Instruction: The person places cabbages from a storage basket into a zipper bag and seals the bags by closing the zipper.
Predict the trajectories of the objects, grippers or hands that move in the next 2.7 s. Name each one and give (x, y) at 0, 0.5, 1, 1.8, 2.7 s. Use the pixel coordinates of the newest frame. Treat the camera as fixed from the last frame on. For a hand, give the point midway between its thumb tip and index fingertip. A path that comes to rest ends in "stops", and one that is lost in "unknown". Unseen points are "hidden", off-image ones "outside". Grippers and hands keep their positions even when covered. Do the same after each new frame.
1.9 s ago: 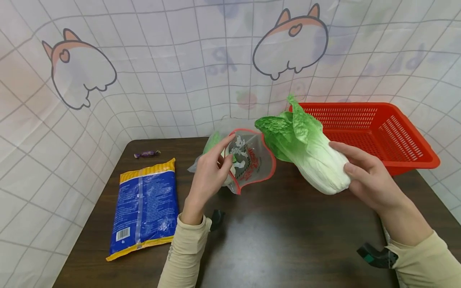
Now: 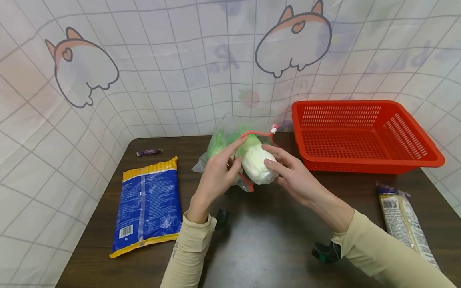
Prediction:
green and white napa cabbage: (254, 159) (252, 162) (247, 155) (245, 142) (244, 147)
right hand: (262, 153) (257, 164) (247, 159) (247, 154) (267, 138)

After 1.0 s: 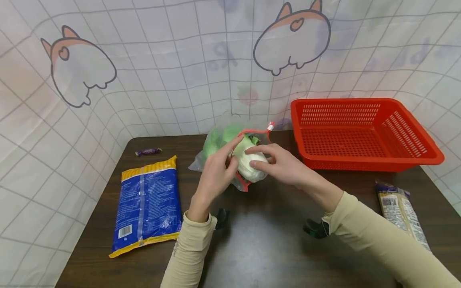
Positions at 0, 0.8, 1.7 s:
clear Toy Story bag with red zipper: (233, 149) (239, 146) (242, 152)
green and white napa cabbage: (246, 154) (244, 141) (243, 146)
right hand: (246, 158) (246, 153) (266, 136)

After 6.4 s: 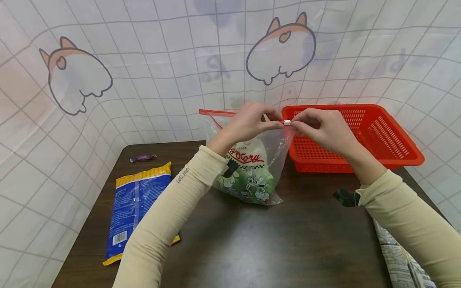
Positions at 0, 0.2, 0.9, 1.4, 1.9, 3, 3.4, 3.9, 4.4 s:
green and white napa cabbage: (228, 174) (229, 174) (228, 173) (225, 164) (225, 165) (229, 163) (228, 163) (226, 164) hidden
left hand: (280, 128) (282, 127) (276, 131) (238, 125) (237, 127) (211, 126) (202, 124) (200, 124) unknown
right hand: (289, 127) (289, 126) (291, 131) (297, 129) (294, 127) (299, 130) stops

